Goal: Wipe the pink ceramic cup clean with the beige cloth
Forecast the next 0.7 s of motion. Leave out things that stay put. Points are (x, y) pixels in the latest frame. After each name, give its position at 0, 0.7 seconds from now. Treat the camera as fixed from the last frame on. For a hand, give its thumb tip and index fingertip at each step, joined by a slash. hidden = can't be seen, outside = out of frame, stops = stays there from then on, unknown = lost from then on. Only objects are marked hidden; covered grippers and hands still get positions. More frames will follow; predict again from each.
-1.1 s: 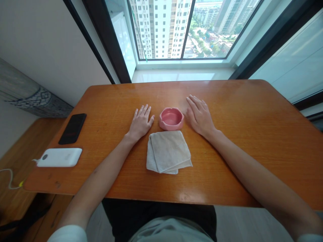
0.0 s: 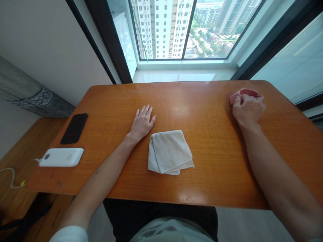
right hand: (238, 100)/(240, 98) (158, 156)/(148, 140)

